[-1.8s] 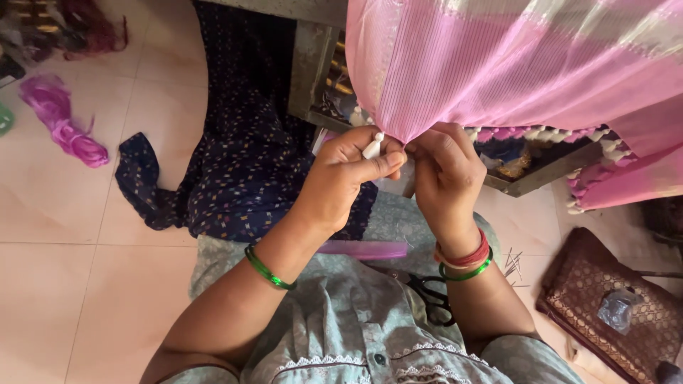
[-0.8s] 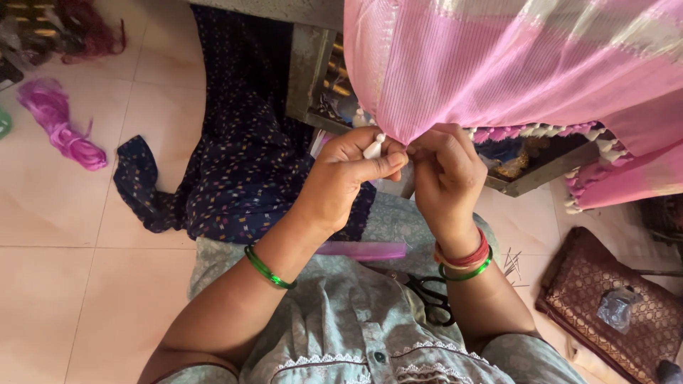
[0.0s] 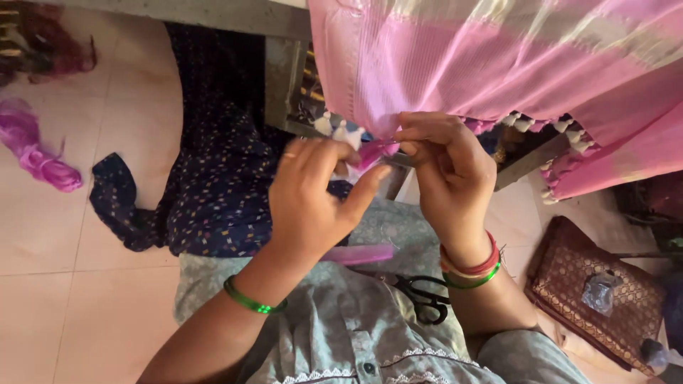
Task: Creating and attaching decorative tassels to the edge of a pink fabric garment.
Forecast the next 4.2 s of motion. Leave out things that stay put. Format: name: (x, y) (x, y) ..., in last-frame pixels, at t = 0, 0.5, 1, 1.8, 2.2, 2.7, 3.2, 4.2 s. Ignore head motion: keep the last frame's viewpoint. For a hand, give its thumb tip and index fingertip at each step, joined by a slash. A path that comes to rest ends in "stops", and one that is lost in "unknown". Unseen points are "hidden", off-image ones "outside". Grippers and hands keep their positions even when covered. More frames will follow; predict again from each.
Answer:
pink fabric garment with tassels: (464, 55) (467, 64) (468, 64) (462, 58) (438, 63) (446, 61) (451, 63) (464, 69)
pink tassel thread bundle: (374, 153) (366, 176) (364, 190) (406, 150) (370, 198) (372, 182) (373, 166) (393, 156)
metal sewing needle: hidden hidden hidden (416, 124) (417, 115) (427, 117) (421, 117) hidden
left hand: (382, 162)/(352, 155) (383, 137)/(384, 155) (393, 144)/(408, 149) (398, 138)/(404, 151) (398, 126)/(407, 136) (403, 123)/(414, 135) (393, 111)/(407, 130) (400, 162)/(409, 154)
right hand: (411, 139)/(411, 130) (412, 136)/(410, 118) (425, 130)/(431, 119) (433, 99)/(450, 102) (453, 89)/(472, 66) (467, 99)/(490, 95) (437, 116)/(453, 120) (453, 145)/(461, 146)

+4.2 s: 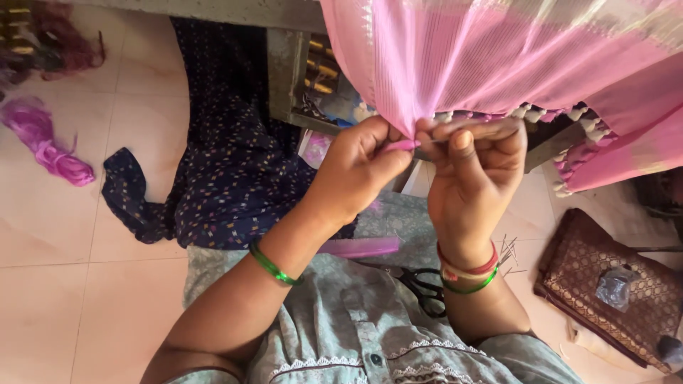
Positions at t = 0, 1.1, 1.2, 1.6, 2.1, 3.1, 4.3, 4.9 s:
pink tassel thread bundle: (401, 146) (430, 177) (438, 171) (459, 176) (439, 176) (369, 167) (391, 172) (379, 172)
metal sewing needle: hidden (516, 252) (522, 249) (522, 235) (509, 252) hidden hidden hidden
left hand: (409, 152)/(418, 143) (391, 150)/(396, 145) (394, 156)/(397, 140) (410, 117)/(426, 132) (396, 116)/(407, 127) (367, 173)/(378, 175) (379, 127)/(390, 136) (361, 150)/(367, 136)
right hand: (463, 133)/(472, 134) (562, 283)/(592, 283) (570, 279)/(600, 285) (567, 259)/(591, 261) (552, 272)/(574, 274) (383, 133)/(372, 141) (399, 194)/(386, 219) (385, 177)/(369, 195)

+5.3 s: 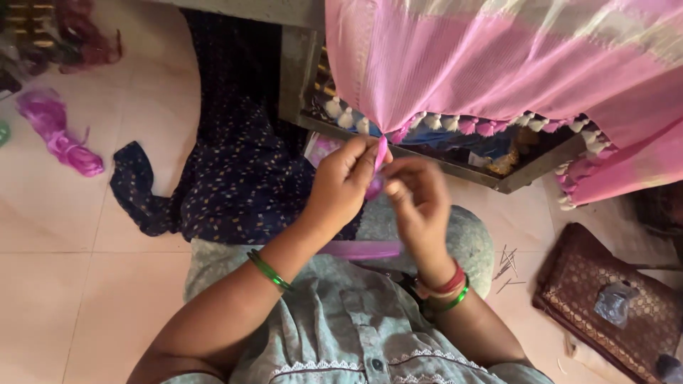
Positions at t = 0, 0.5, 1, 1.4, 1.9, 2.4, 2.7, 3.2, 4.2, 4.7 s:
pink fabric garment with tassels: (480, 61) (490, 58) (485, 52) (479, 52) (483, 49) (487, 50) (484, 48) (483, 49) (490, 45) (489, 47)
pink tassel thread bundle: (379, 162) (381, 173) (364, 168) (356, 133) (367, 142) (358, 161) (363, 143) (360, 155) (365, 169) (369, 165)
pink plastic comb: (354, 250) (354, 250) (354, 250) (347, 245) (445, 159) (460, 127) (452, 148) (461, 125) (454, 143) (459, 136)
left hand: (381, 149)/(386, 156) (370, 135)/(375, 127) (380, 120)/(389, 126) (376, 107)/(385, 110) (384, 116)/(389, 125) (377, 116)/(379, 126) (377, 117)/(378, 126) (381, 117)/(381, 128) (381, 124)/(380, 134) (383, 121)/(384, 137)
right hand: (386, 179)/(384, 175) (397, 143)/(380, 146) (377, 211)/(369, 213) (352, 252)/(341, 240) (430, 160)/(415, 149) (424, 140)/(419, 119) (413, 161)/(409, 160) (421, 134)/(411, 124) (422, 151)/(410, 141) (424, 144)/(417, 132)

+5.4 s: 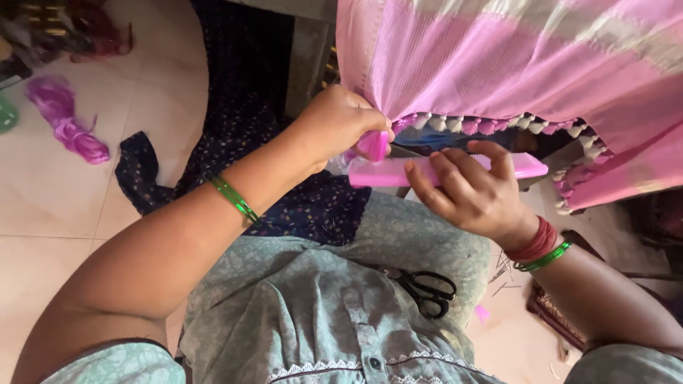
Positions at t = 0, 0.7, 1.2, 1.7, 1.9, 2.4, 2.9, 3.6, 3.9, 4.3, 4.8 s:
pink fabric garment with tassels: (486, 59) (497, 55) (497, 55) (493, 54) (495, 68) (490, 57) (491, 56) (496, 50) (496, 50) (496, 59) (490, 59)
pink tassel thread bundle: (374, 146) (377, 168) (395, 152) (374, 141) (374, 177) (372, 168) (369, 159) (365, 172) (384, 161) (381, 147) (378, 151)
pink plastic comb: (446, 170) (338, 242) stops
left hand: (386, 123)/(388, 134) (381, 161)/(390, 170) (395, 129)/(401, 139) (375, 146)/(371, 140) (379, 136)/(376, 131) (369, 142)/(374, 140) (381, 125)/(390, 132) (377, 133)/(383, 133) (377, 136)/(382, 138) (384, 142)/(383, 142) (383, 142)/(384, 141)
right hand: (427, 176)/(410, 165) (399, 128)/(385, 130) (385, 153)/(386, 151) (386, 124)/(374, 128) (391, 156)/(380, 155) (379, 123)/(365, 119) (377, 147)/(365, 148) (385, 141)/(367, 148) (396, 144)/(387, 152) outside (546, 16)/(541, 17)

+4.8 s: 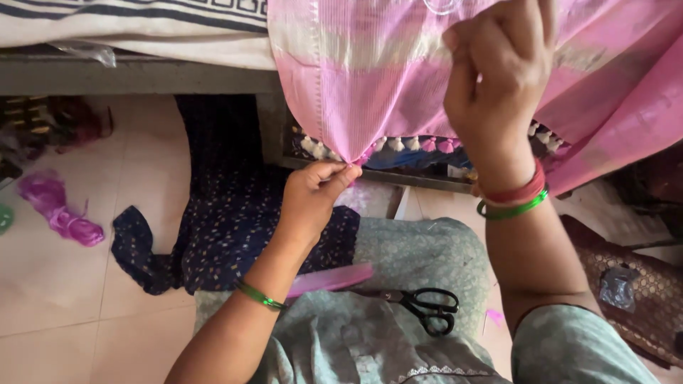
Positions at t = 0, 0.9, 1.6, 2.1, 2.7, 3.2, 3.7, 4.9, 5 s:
pink tassel thread bundle: (352, 181) (347, 202) (357, 201) (350, 179) (352, 182) (346, 184) (347, 202) (336, 198) (335, 205)
thin white thread: (440, 7) hidden hidden (575, 160) (359, 213) (374, 176) (362, 169) (352, 166) (351, 166)
left hand: (354, 173)/(356, 170) (354, 174)/(360, 179) (350, 174)/(360, 181) (341, 162)/(354, 167) (347, 164)/(359, 170) (349, 164)/(359, 168) (358, 178)/(363, 177) (345, 170)/(348, 169) (344, 171)/(347, 168)

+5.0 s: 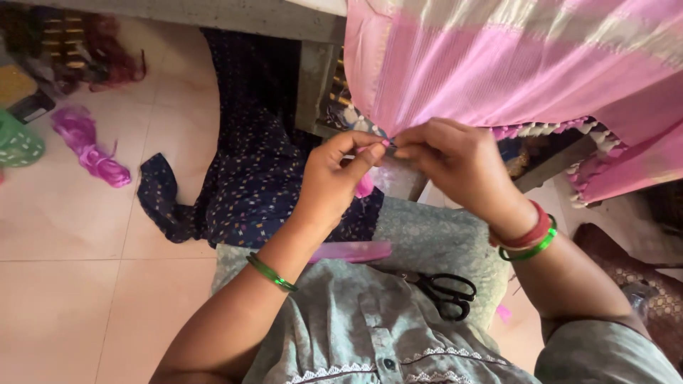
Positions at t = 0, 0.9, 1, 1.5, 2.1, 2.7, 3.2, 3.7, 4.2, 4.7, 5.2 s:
pink tassel thread bundle: (366, 182) (356, 154) (357, 155) (346, 157) (365, 150) (372, 171) (373, 170) (369, 161) (371, 164) (374, 149) (378, 149)
thin white thread: (391, 144) (379, 138) (378, 137) hidden hidden (375, 144) (370, 141) (374, 143) hidden hidden hidden
left hand: (382, 149)/(384, 146) (374, 146)/(370, 143) (374, 150)/(374, 148) (373, 147)/(370, 140) (381, 150)/(377, 145) (369, 140)/(362, 138) (361, 136)/(354, 138) (367, 136)/(367, 139) (372, 144)/(365, 140) (375, 156)/(372, 150) (376, 159)/(374, 157)
right hand: (405, 151)/(402, 137) (376, 126)/(371, 106) (380, 149)/(377, 127) (397, 153)/(379, 146) (393, 140)/(396, 136) (392, 145)/(389, 148) (387, 147)/(387, 148) (382, 151)/(387, 151) (384, 147)/(388, 143) (386, 147)/(391, 140) (390, 148)/(395, 141)

